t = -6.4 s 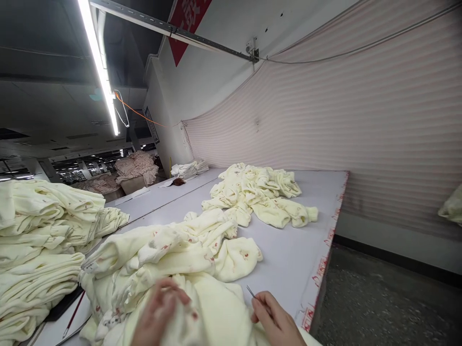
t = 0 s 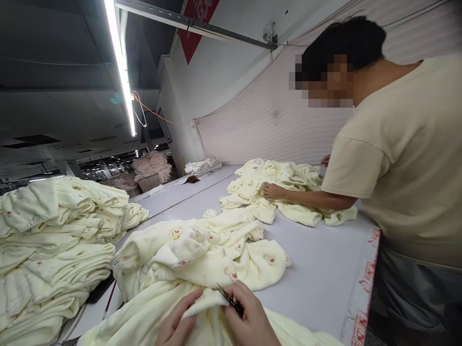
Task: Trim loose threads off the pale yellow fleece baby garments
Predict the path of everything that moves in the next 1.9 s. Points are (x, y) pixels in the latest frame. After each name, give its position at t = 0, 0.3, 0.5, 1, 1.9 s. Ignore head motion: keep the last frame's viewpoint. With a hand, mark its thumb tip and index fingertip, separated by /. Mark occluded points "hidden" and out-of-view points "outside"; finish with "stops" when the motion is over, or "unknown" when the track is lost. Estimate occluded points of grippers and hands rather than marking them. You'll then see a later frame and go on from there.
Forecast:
black thread snips: (231, 301) (220, 287) (225, 300) (216, 303) (254, 281)
pale yellow fleece baby garment: (202, 317) (198, 312) (195, 311) (192, 314) (240, 331)
right hand: (229, 308)/(222, 309) (224, 293)/(220, 292) (222, 308)/(218, 300) (213, 310)/(209, 299) (252, 282)/(257, 294)

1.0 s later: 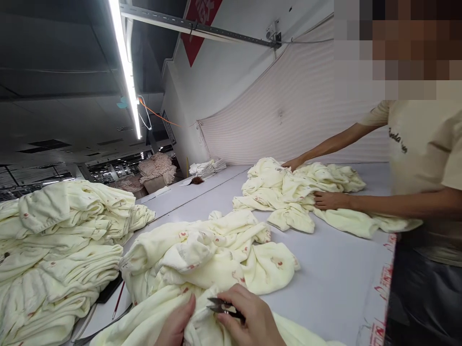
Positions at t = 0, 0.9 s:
black thread snips: (224, 308) (263, 287)
pale yellow fleece baby garment: (201, 319) (250, 338)
left hand: (197, 291)/(210, 287) (242, 321)/(245, 323)
right hand: (222, 315)/(217, 303) (261, 288)/(266, 300)

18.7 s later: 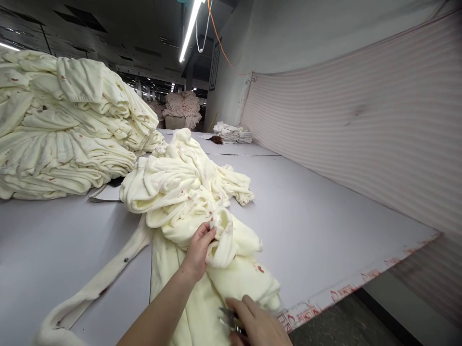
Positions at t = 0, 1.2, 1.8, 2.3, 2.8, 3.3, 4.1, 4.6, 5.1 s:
black thread snips: hidden (251, 273) (242, 276) (259, 266) (271, 279) (271, 281) (270, 254) (264, 261) (266, 262)
pale yellow fleece baby garment: (227, 264) (228, 252) (230, 256) (239, 260) (240, 260) (242, 256) (244, 255) stops
left hand: (217, 226)/(220, 225) (230, 272)/(233, 269) (211, 256)/(234, 257) (226, 250)/(241, 250) (239, 237)/(238, 238) (245, 265)/(244, 264) (244, 264)/(246, 273) (235, 251)/(251, 248) (236, 245)/(259, 246)

